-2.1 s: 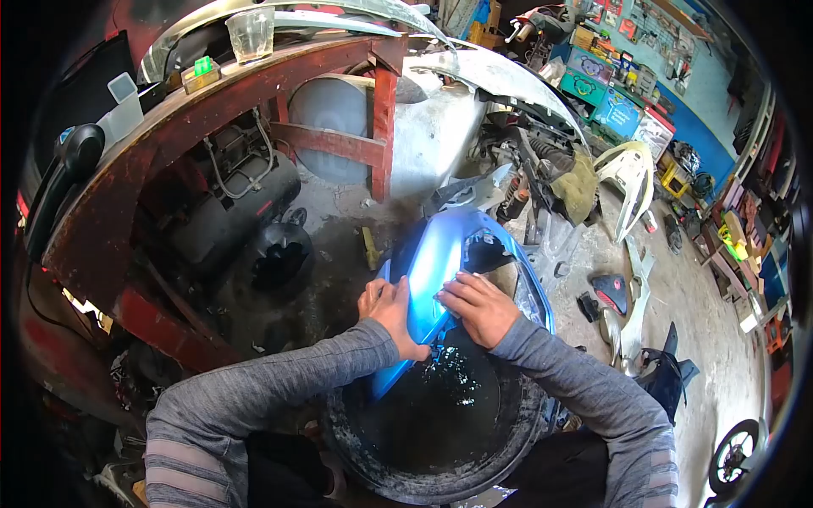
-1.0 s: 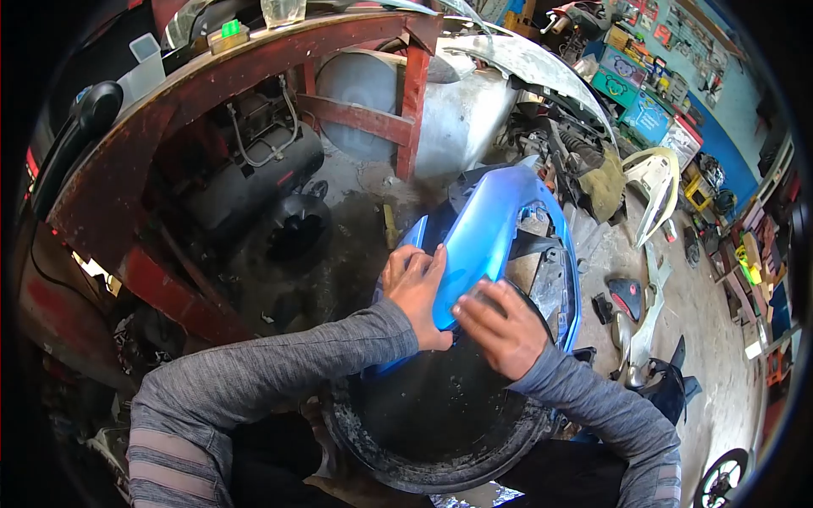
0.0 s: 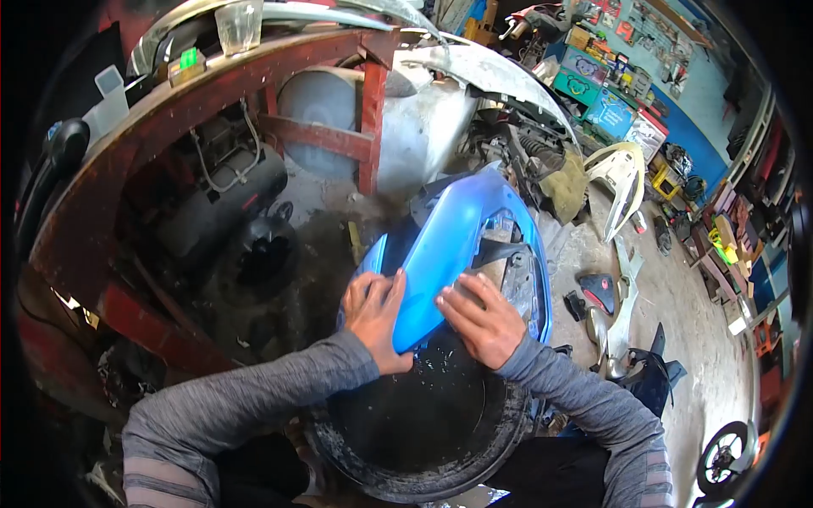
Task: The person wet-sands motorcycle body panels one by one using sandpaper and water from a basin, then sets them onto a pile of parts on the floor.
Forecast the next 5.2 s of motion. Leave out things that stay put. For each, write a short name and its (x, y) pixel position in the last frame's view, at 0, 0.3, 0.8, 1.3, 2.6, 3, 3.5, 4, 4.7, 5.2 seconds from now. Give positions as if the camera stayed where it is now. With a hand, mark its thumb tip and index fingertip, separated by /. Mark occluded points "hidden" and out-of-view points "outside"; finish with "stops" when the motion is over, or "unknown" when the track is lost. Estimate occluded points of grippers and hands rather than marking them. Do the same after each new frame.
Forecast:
blue motorcycle fairing panel: (452, 235) (448, 238) (457, 235) (455, 238) (455, 245) (454, 238) (452, 238) (444, 241) (435, 248) (450, 236)
small dark sandpaper piece: (464, 288) (480, 260) (503, 217) (503, 220) hidden hidden (463, 288) hidden hidden hidden
right hand: (469, 324)/(446, 299) (483, 288)/(465, 261) (499, 251)/(484, 222) (500, 258)/(484, 231) (512, 253)/(491, 225) (490, 286)/(472, 261) (466, 334)/(446, 309) (452, 341)/(428, 320) (458, 331)/(438, 301) (472, 316)/(453, 285)

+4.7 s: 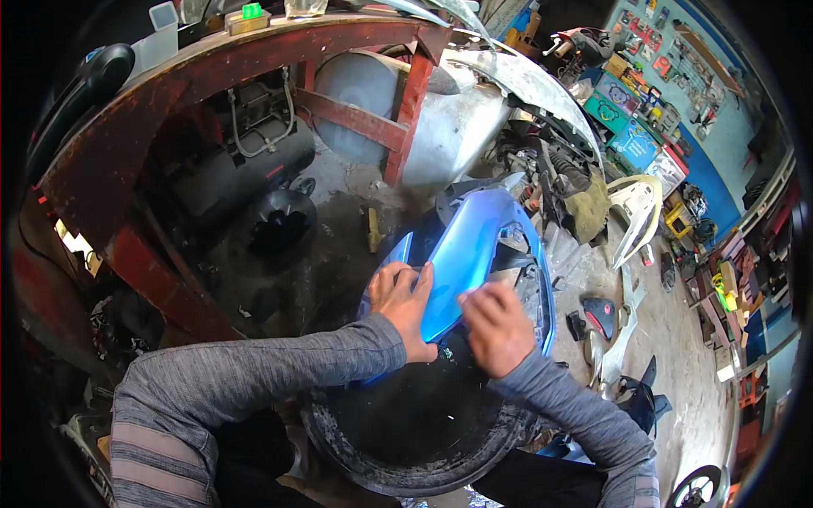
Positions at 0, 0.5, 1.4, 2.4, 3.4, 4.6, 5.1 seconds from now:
blue motorcycle fairing panel: (470, 244) (488, 235) (497, 233) (489, 233) (490, 239) (481, 240) (473, 244)
right hand: (480, 327)/(467, 295) (497, 315)/(485, 281) (522, 278)/(516, 251) (513, 281)/(500, 254) (519, 280)/(511, 253) (479, 327)/(468, 300) (482, 321)/(471, 291)

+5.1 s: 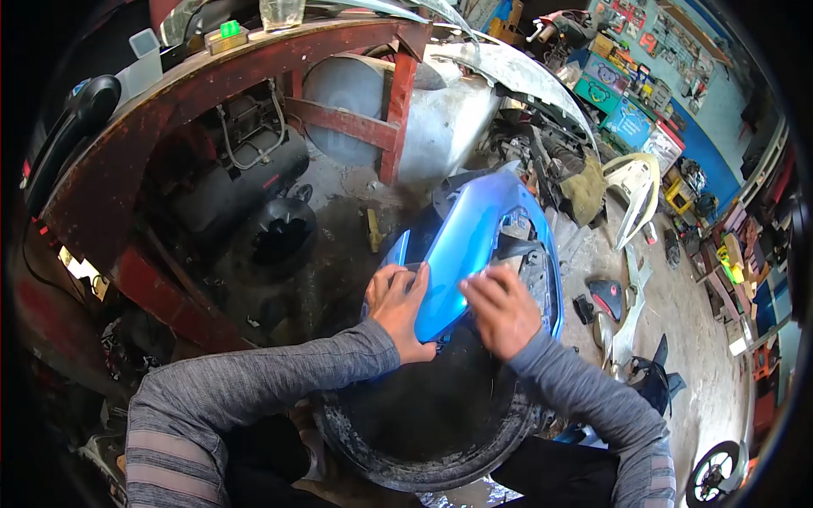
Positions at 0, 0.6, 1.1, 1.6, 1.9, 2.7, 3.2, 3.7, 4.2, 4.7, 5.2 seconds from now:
blue motorcycle fairing panel: (467, 235) (469, 236) (454, 246) (472, 244) (489, 241) (479, 212) (467, 206) (475, 199) (476, 199) (466, 220) (449, 246)
small dark sandpaper piece: hidden (496, 225) (462, 345) (461, 372) (458, 363) (474, 331) (447, 332) (452, 325) (438, 327) (435, 338) (432, 350)
left hand: (429, 344)/(423, 267) (427, 350)/(419, 273) (413, 368)/(394, 300) (415, 375)/(394, 311) (442, 338)/(404, 278) (431, 316)/(386, 279) (419, 317)/(383, 281) (403, 316)/(373, 283) (418, 326)/(378, 290) (432, 337)/(377, 306) (425, 352)/(374, 323)
right hand: (483, 311)/(469, 283) (508, 230)/(498, 214) (474, 340)/(463, 332) (472, 368)/(461, 361) (471, 360)/(460, 352) (481, 329)/(476, 320) (457, 332)/(450, 321) (460, 324)/(453, 313) (447, 326)/(440, 312) (443, 337)/(434, 324) (440, 355)/(431, 339)

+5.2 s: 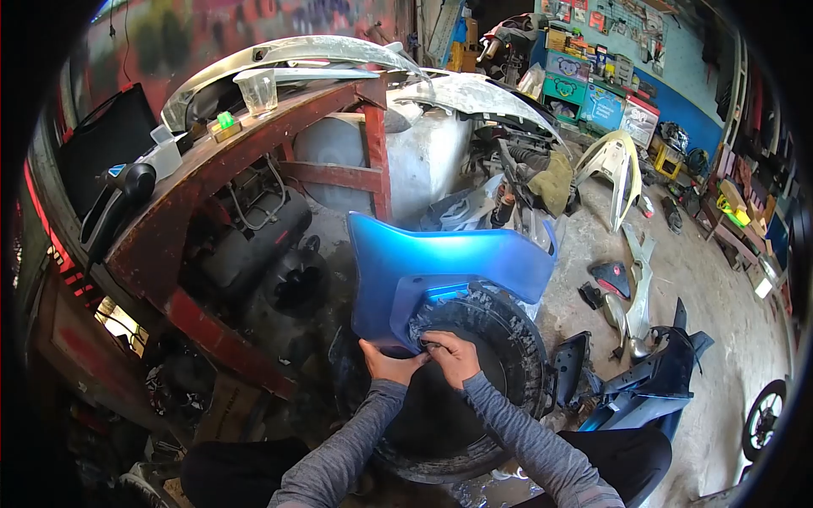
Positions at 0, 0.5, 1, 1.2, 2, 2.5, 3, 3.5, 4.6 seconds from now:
blue motorcycle fairing panel: (426, 257) (427, 252) (433, 236) (454, 226) (444, 221) (377, 236) (373, 238) (371, 241) (373, 245)
small dark sandpaper piece: (428, 343) (428, 336) (446, 322) (451, 327) (466, 344) (473, 352) (458, 346) (462, 339) (483, 392)
left hand: (425, 348)/(378, 330) (428, 347)/(386, 327) (430, 334)/(400, 331) (433, 335)/(414, 331) (451, 329)/(439, 322) (410, 320)/(399, 304) (405, 319)/(398, 303) (394, 324)/(394, 307) (397, 325)/(399, 306)
right hand: (435, 346)/(426, 334) (438, 339)/(427, 328) (452, 323)/(444, 314) (459, 318)/(453, 308) (476, 302)/(467, 292) (472, 347)/(470, 341) (461, 337)/(456, 332) (465, 326)/(467, 318) (484, 388)/(488, 383)

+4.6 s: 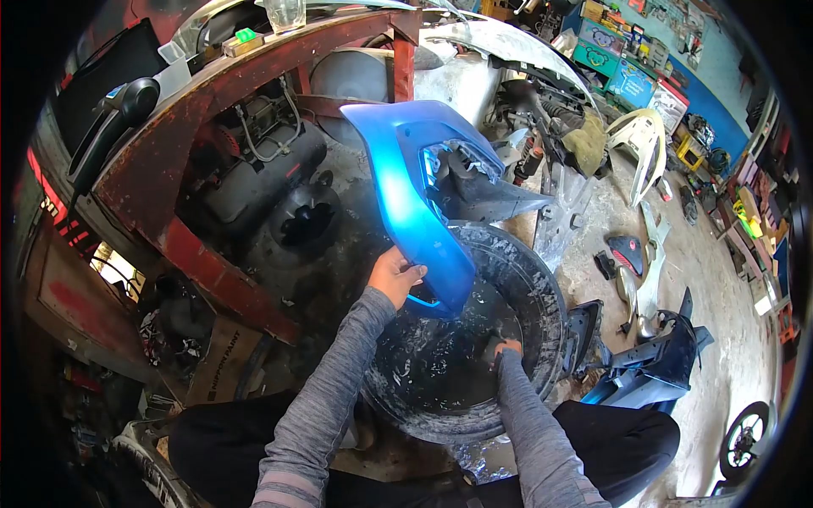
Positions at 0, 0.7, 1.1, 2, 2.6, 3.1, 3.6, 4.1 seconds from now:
blue motorcycle fairing panel: (404, 175) (407, 175) (411, 171) (406, 184) (404, 181) (413, 170) (419, 168) (439, 162)
small dark sandpaper piece: (493, 348) (484, 345) (437, 321) (436, 311) (476, 313) (476, 307) (477, 298) (485, 337)
left hand: (423, 266)/(427, 245) (429, 267)/(431, 251) (441, 269)/(441, 263) (445, 276)/(443, 278) (446, 276)/(442, 272) (444, 259)/(446, 267) (450, 267)/(446, 268) (442, 261)/(439, 253)
right hand: (494, 344)/(498, 340) (486, 333)/(484, 330) (432, 308)/(445, 302) (426, 299)/(427, 292) (478, 303)/(477, 302) (439, 284)/(472, 253) (460, 309)/(491, 288) (486, 330)/(488, 333)

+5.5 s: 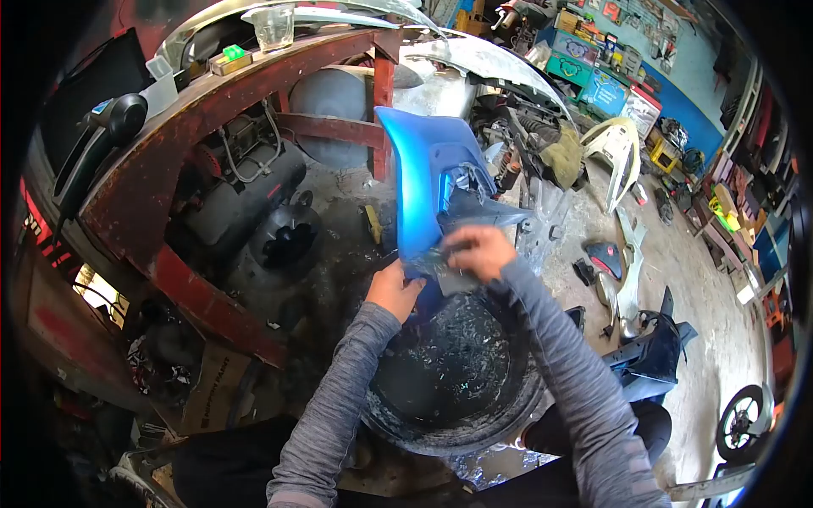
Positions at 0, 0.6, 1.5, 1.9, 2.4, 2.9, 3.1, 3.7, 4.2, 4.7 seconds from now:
blue motorcycle fairing panel: (422, 178) (410, 184) (410, 186) (412, 183) (410, 183) (382, 158) (376, 155) (390, 152) (445, 156) (503, 129)
small dark sandpaper piece: (447, 269) (474, 349) (472, 307) (463, 372) (469, 334) (459, 317) (467, 303) hidden hidden hidden
left hand: (419, 281)/(417, 266) (402, 263)/(409, 269) (412, 278)/(413, 268) (414, 275)/(412, 271) (412, 273)/(416, 264) (387, 264)/(387, 253) (385, 265)/(386, 251) (379, 274)/(383, 256) (382, 281)/(386, 255) (405, 259)/(413, 231)
right hand: (450, 259)/(444, 247) (475, 340)/(477, 330) (477, 302)/(477, 289) (468, 357)/(471, 351) (468, 329)/(468, 316) (459, 325)/(463, 303) (463, 311)/(465, 282) (467, 297)/(462, 288) (461, 311)/(467, 302) (492, 286)/(500, 276)

